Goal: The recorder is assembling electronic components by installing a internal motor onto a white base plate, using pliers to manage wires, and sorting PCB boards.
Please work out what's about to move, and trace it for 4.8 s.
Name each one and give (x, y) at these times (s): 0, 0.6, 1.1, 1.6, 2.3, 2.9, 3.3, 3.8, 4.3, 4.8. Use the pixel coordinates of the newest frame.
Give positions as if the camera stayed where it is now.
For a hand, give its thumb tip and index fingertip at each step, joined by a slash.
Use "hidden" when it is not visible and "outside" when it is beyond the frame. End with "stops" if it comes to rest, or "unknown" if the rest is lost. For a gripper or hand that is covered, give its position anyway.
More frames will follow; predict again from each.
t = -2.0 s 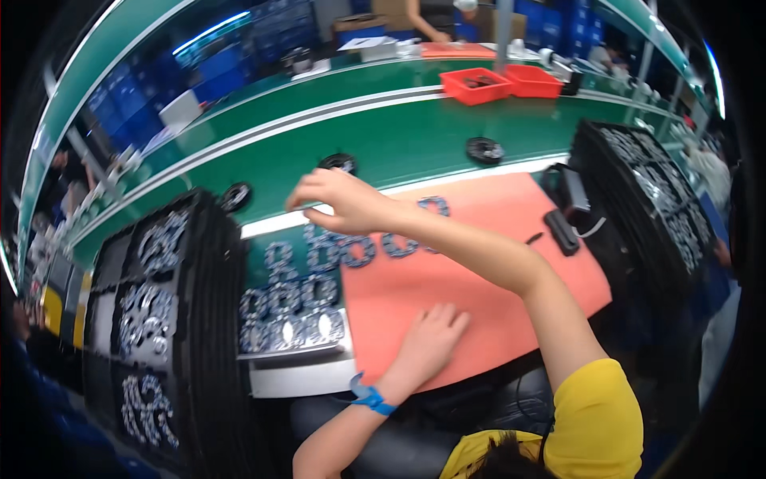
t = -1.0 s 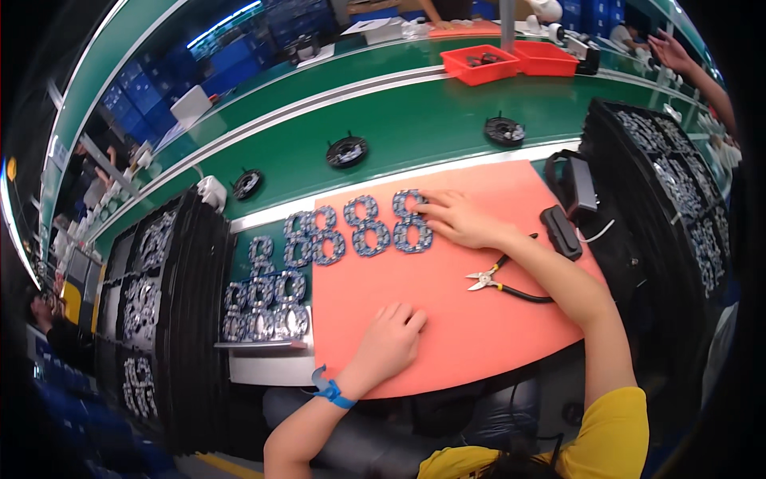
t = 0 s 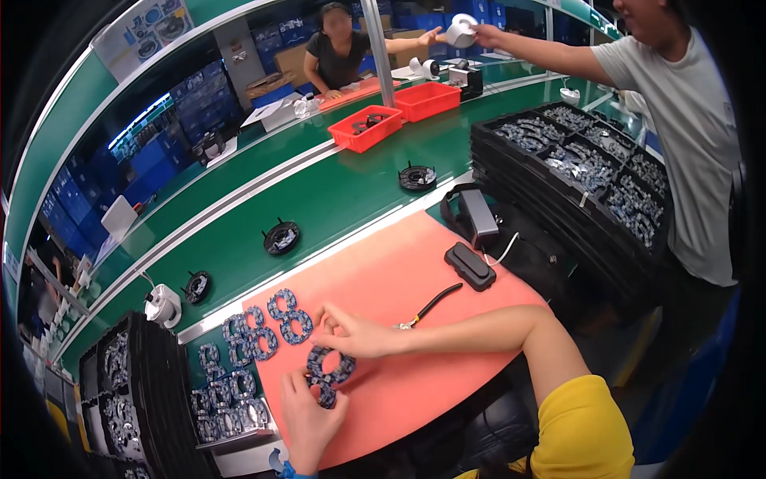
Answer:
figure-eight blue PCB: (328, 371) (342, 385) (343, 388) (341, 388) hidden hidden (333, 405) (181, 403) (187, 412) (183, 416)
curved blue PCB pieces: hidden hidden hidden (194, 346) (100, 373) (113, 441) (108, 448) stops
left hand: (338, 392)/(307, 374) (369, 401)/(338, 391) (355, 395)/(354, 392) (342, 382)/(342, 368) (347, 398)/(350, 383) (353, 379)/(348, 362) (336, 394)/(337, 381) (204, 407)/(187, 403) (209, 407)/(186, 396) (201, 412)/(179, 396)
right hand: (311, 343)/(316, 333) (313, 354)/(332, 381) (329, 346)/(362, 367) (216, 348)/(212, 327) (109, 377)/(105, 361) (117, 439)/(115, 428) (120, 440)/(120, 434) (190, 378)/(207, 376) (122, 385)/(125, 376) (128, 390)/(128, 382)

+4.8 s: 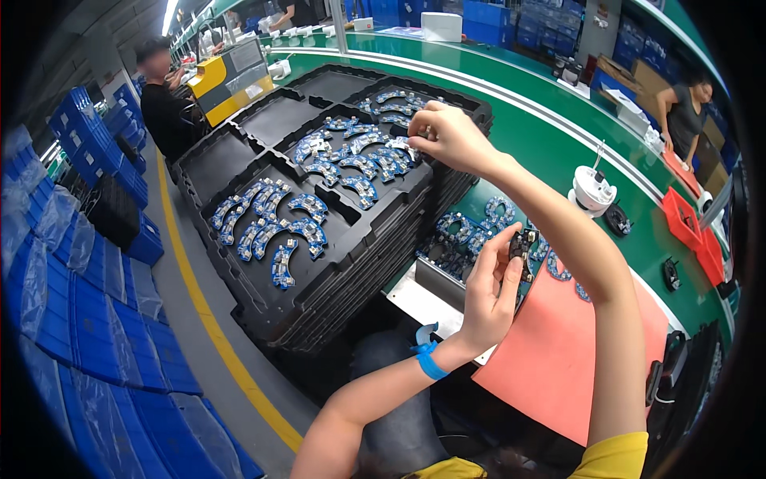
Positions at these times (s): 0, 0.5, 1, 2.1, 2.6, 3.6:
white round base with motor: (592, 190) (592, 190) (592, 190) (592, 190) (640, 229) (599, 346)
figure-eight blue PCB: (522, 251) (509, 225) (288, 228) hidden hidden hidden
left hand: (519, 261)/(516, 226) (500, 265)/(489, 252) (553, 375)/(566, 365) (521, 373)/(524, 371) (553, 374)/(547, 359) (571, 354)/(559, 315)
right hand: (412, 142)/(419, 136) (518, 223)/(507, 198) (296, 248)/(295, 223) (324, 290)/(314, 268) (637, 251)/(641, 239) (584, 381)/(583, 368)

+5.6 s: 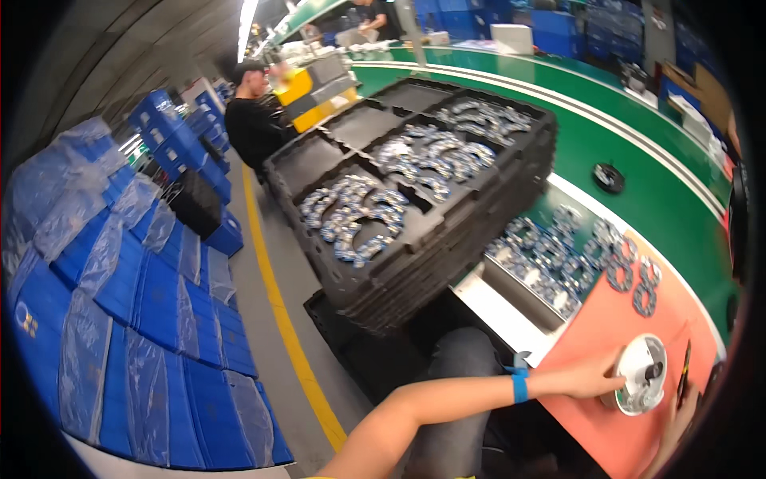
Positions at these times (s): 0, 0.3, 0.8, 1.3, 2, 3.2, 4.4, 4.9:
white round base with motor: (639, 375) (635, 363) (635, 367) (635, 367) (635, 367) (627, 363) (722, 270) (730, 290)
black and yellow pliers: (685, 377) (687, 368) (679, 354) (667, 349) (680, 345) (678, 367) stops
left hand: (619, 382)/(630, 349) (621, 361)/(630, 321) (631, 332)/(632, 324) (642, 329)/(646, 324) (643, 309)/(640, 306) (539, 472)/(559, 460) (595, 426)/(608, 416) (594, 416)/(609, 407)
right hand: (679, 396)/(688, 383) (681, 389)/(678, 367) (680, 381)/(697, 346) (675, 373)/(692, 343) (686, 370)/(701, 348) (623, 406)/(650, 372) (699, 313)/(712, 289) (608, 287)/(609, 270)

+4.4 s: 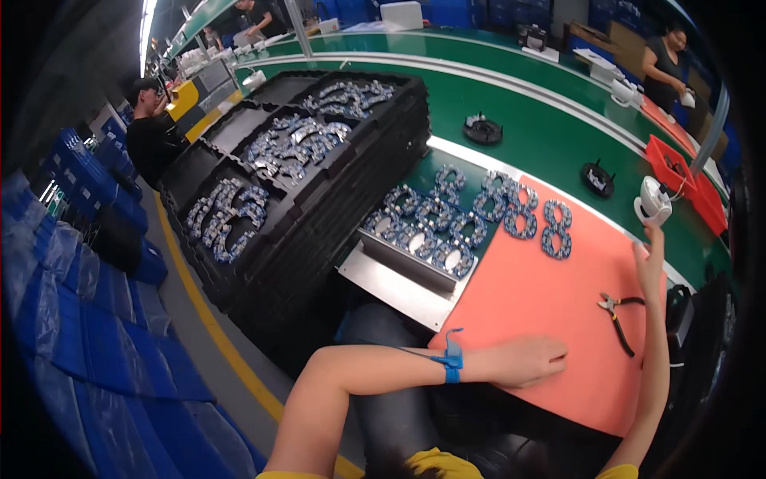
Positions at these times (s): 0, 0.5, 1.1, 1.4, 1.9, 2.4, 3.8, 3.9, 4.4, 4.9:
white round base with motor: (653, 201) (669, 218) stops
large blue PCB panel: (425, 230) (425, 230) (425, 230) (428, 224) (427, 225) (522, 197) (533, 323) (530, 322) (535, 320) (539, 322)
left hand: (540, 378)/(552, 365) (536, 368)/(550, 356) (545, 369)/(548, 363) (544, 372)/(547, 365) (530, 370)/(549, 362) (529, 330)/(538, 320) (510, 273)/(530, 302) (509, 275)/(528, 304) (518, 278)/(530, 297) (530, 276)/(534, 273)
right hand: (634, 245)/(644, 221) (511, 238)/(509, 221) (476, 219)/(477, 210) (478, 212)/(478, 205) (462, 200)/(460, 197) (567, 194)/(559, 190) (575, 289)/(573, 281) (570, 291)/(569, 283) (574, 292)/(577, 286) (582, 291)/(585, 285)

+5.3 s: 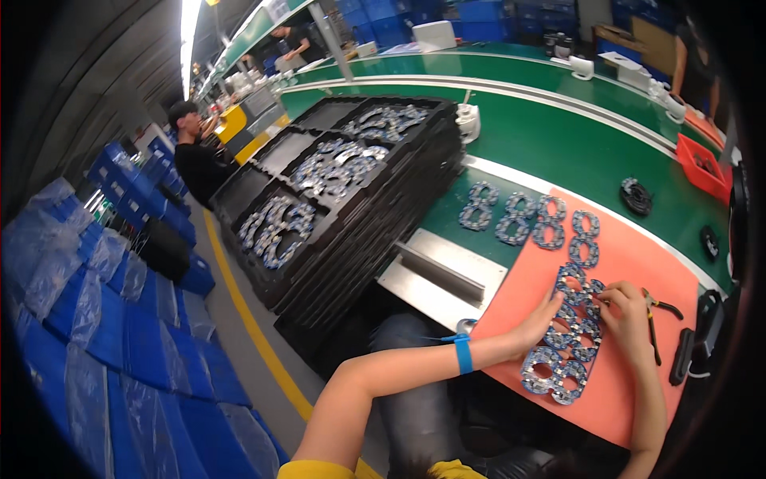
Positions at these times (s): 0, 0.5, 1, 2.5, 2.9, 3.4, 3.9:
large blue PCB panel: (565, 334) (569, 330) (572, 330) (581, 338) (581, 336) (578, 338) (570, 332)
left hand: (559, 287)/(564, 290) (588, 291)/(587, 287) (593, 304)/(587, 289) (578, 290)/(585, 285) (576, 290)/(586, 285) (568, 296)/(580, 305) (555, 291)/(571, 312)
right hand: (601, 306)/(604, 298) (585, 294)/(589, 289) (582, 288)/(587, 282) (614, 293)/(617, 288) (615, 295)/(617, 290) (614, 300)/(616, 294) (613, 306)/(612, 295)

